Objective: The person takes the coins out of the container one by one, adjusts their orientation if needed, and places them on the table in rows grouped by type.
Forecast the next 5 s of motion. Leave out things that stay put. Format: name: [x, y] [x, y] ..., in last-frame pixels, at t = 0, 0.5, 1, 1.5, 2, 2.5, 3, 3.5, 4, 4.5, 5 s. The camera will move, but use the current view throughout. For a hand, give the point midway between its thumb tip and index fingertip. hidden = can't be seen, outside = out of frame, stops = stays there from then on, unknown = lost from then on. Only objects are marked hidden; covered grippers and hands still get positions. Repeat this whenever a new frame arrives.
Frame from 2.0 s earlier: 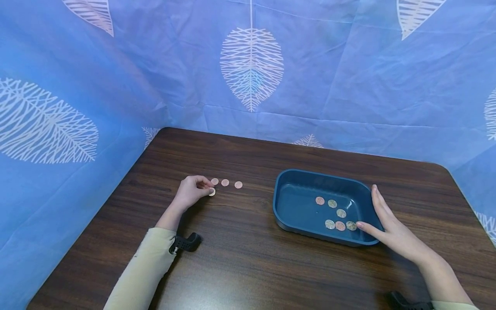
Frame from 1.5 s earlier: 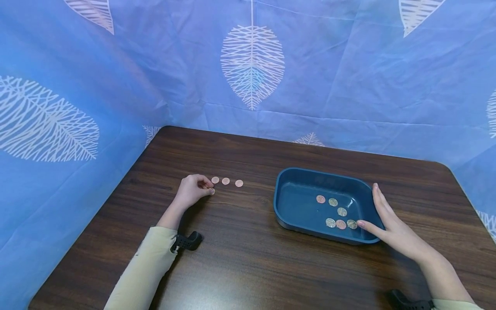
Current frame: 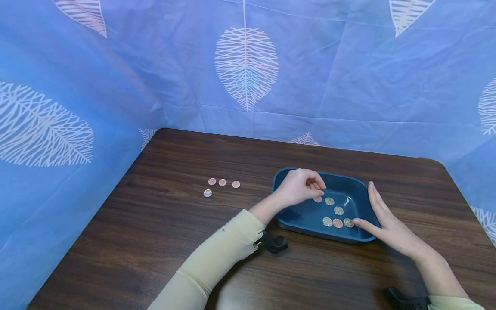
silver coin: [327, 221] [327, 221] [327, 221] [329, 223] [328, 224] [328, 223] [331, 222] [332, 221] [333, 217] [335, 217] [341, 205]
left hand: [329, 192] [343, 211] [339, 218] [336, 222] [332, 228] [332, 223] [337, 220] [338, 219] [340, 216] [340, 216] [344, 204]

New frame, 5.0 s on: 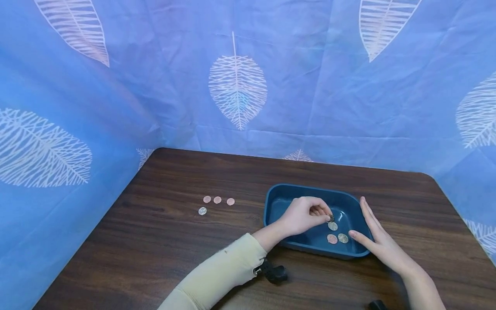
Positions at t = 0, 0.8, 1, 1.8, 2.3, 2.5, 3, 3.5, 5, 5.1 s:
silver coin: [331, 218] [230, 199] [217, 201] [214, 209] stops
left hand: [334, 217] [237, 195] [224, 199] [221, 207] [222, 207] [221, 207] [222, 199] [257, 186] [342, 228] [342, 231]

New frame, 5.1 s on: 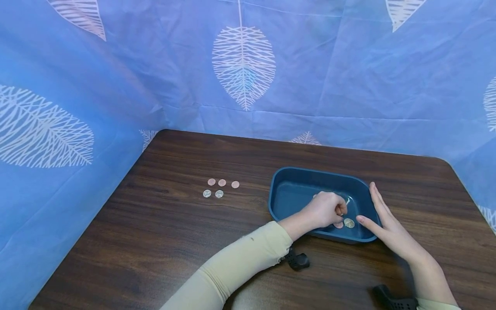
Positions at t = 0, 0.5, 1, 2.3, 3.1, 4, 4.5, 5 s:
copper coin: [339, 224] [340, 225] [338, 227] [327, 211] [270, 186] [247, 187] stops
left hand: [350, 217] [349, 225] [344, 227] [337, 212] [279, 183] [255, 184] stops

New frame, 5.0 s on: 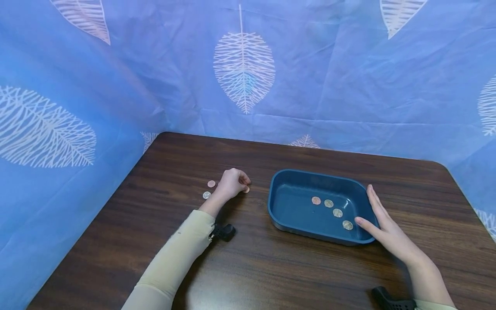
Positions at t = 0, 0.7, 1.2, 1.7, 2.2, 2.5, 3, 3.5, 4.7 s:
copper coin: [316, 201] [316, 201] [316, 201] [316, 201] [317, 202] [316, 205] [315, 208] [316, 208] [325, 189]
left hand: [256, 186] [292, 168] [326, 183] [327, 196] [326, 199] [322, 206] [319, 207] [320, 209] [332, 187]

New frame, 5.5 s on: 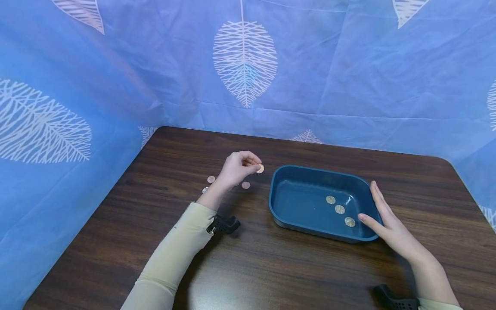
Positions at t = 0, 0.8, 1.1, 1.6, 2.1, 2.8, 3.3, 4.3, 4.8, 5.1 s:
copper coin: [260, 169] [257, 188] stops
silver coin: [331, 200] [331, 200] [331, 200] [331, 200] [331, 200] [331, 200] [331, 200] [332, 204] [332, 206] [333, 211]
left hand: [268, 166] [264, 185] [265, 186] [265, 186] [276, 165] [325, 179] [350, 193] [344, 206] [340, 206] [339, 211]

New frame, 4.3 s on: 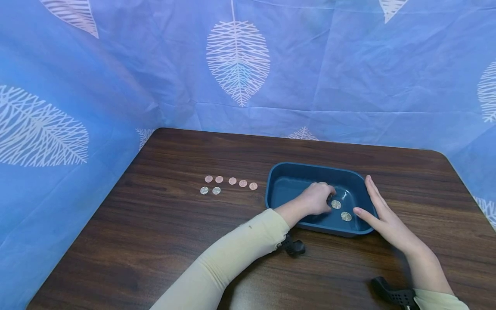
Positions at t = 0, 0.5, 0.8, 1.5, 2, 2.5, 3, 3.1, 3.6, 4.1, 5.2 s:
silver coin: [328, 199] [329, 201] [329, 207] [337, 202] [342, 199] [316, 183] [262, 172] [256, 174] [237, 182] [230, 190] [231, 191]
left hand: [340, 201] [337, 201] [335, 206] [336, 209] [349, 198] [323, 183] [270, 171] [263, 173] [244, 180] [238, 187] [240, 190]

